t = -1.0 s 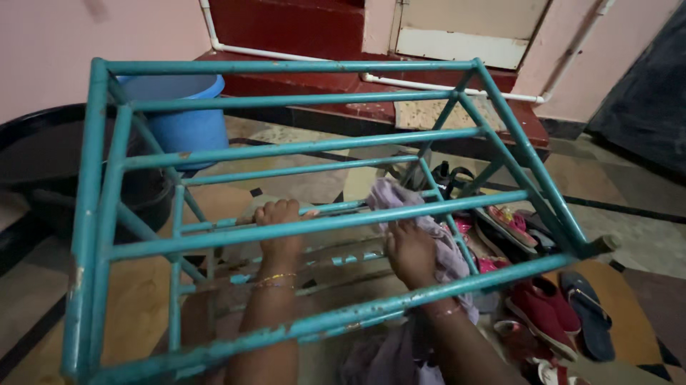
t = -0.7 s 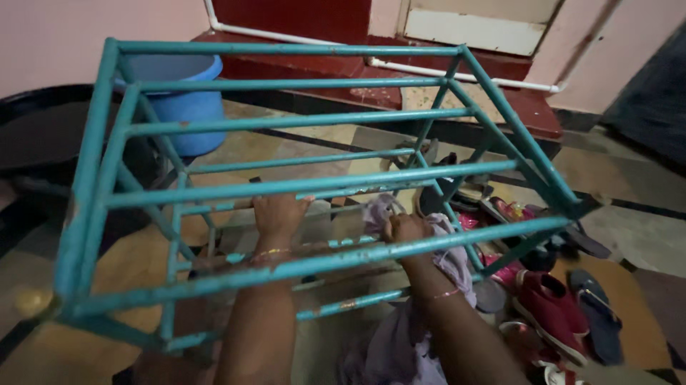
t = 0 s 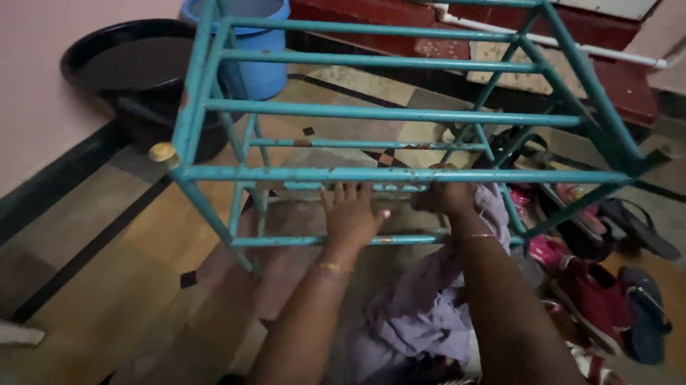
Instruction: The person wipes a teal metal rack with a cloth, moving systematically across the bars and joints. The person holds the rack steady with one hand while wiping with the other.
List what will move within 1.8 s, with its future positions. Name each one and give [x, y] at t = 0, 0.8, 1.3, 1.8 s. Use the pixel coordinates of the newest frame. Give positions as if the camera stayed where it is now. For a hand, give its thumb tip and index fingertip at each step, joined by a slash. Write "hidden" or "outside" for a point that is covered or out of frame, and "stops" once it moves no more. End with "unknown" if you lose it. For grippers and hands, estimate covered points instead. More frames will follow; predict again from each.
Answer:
lavender cloth: [429, 289] [411, 317] [393, 313] [395, 286]
left hand: [385, 214]/[367, 180] [350, 227]/[341, 199] [348, 226]/[340, 196] [373, 276]/[376, 270]
right hand: [430, 179]/[434, 168] [454, 237]/[459, 230] [412, 250]/[405, 253] [383, 227]/[378, 220]

